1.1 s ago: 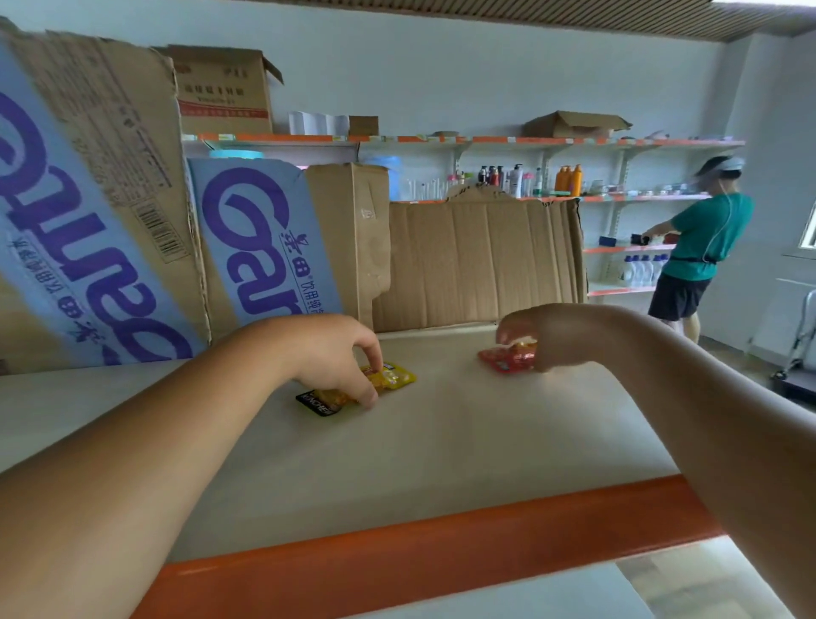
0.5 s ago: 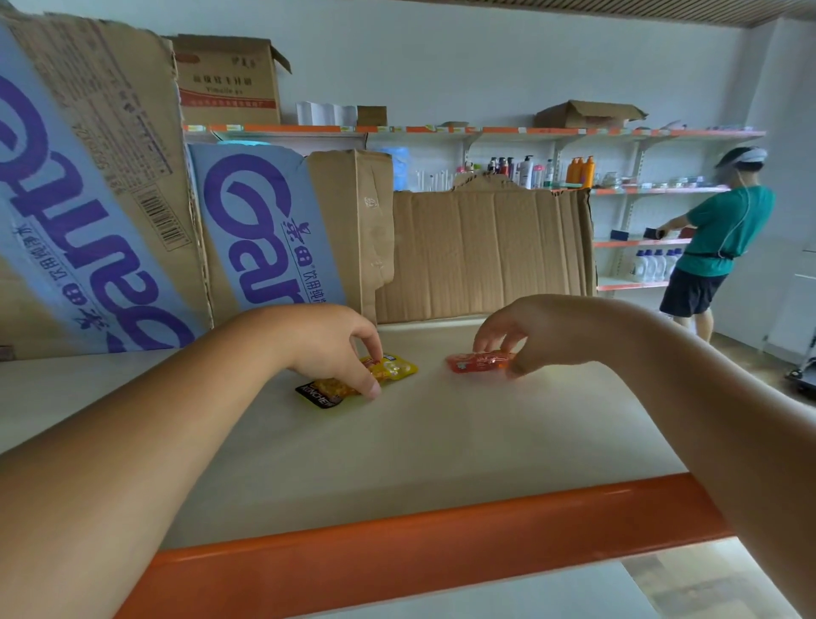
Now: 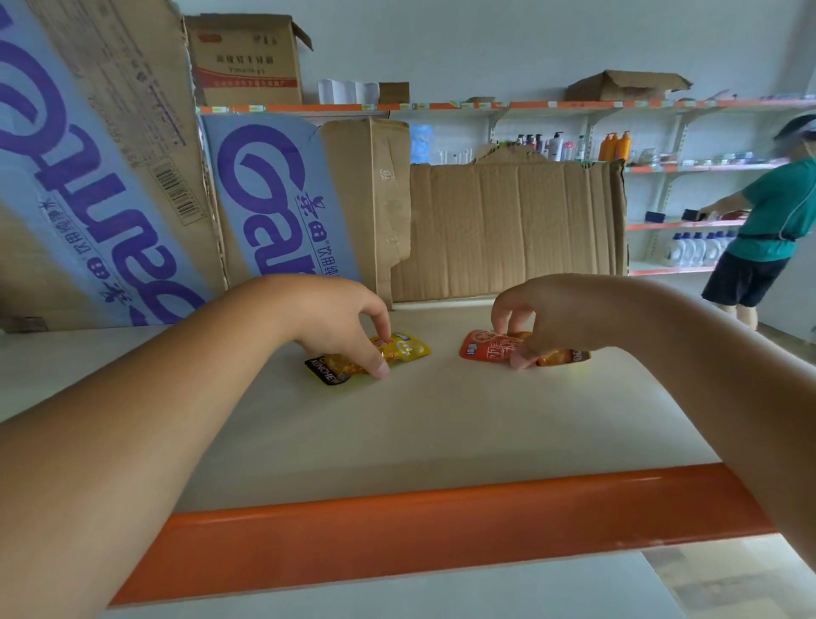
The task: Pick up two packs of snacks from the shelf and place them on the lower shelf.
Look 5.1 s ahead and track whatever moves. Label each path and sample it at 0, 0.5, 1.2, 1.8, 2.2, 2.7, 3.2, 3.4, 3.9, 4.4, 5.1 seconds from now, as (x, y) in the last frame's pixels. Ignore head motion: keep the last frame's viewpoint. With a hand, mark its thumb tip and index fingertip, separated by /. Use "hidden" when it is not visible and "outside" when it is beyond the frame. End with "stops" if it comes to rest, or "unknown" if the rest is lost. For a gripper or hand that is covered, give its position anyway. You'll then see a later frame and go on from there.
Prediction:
yellow snack pack: (367, 357) (305, 312) hidden hidden outside outside outside outside outside outside outside
red snack pack: (520, 350) (461, 314) outside hidden outside outside outside outside outside outside outside
left hand: (392, 376)/(388, 342) (313, 358)/(321, 287) unknown
right hand: (504, 366)/(494, 334) (446, 335)/(444, 288) outside unknown

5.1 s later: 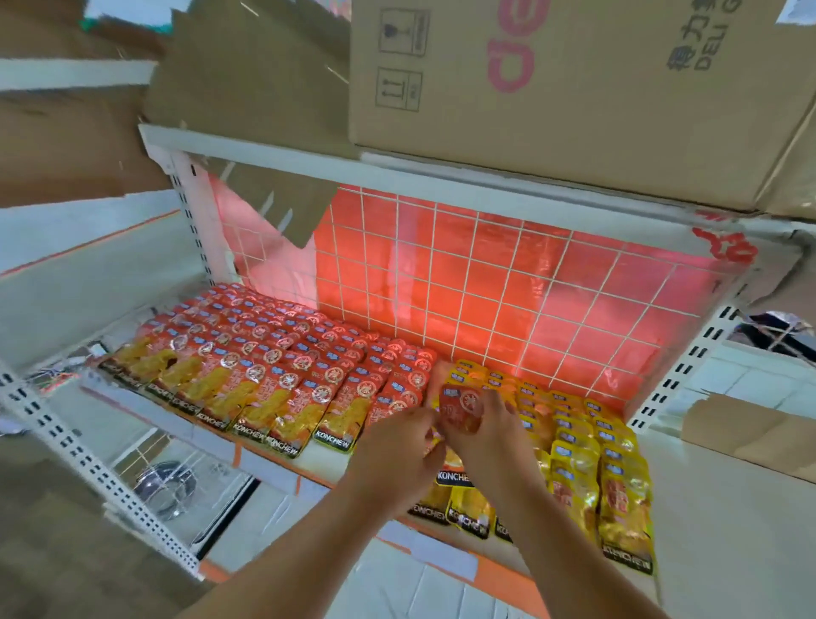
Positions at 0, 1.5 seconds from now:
red snack pack: (459, 421) (330, 424)
left hand: (444, 438)/(441, 431) (321, 405)/(313, 414)
right hand: (437, 416)/(468, 407) (344, 424)/(346, 418)

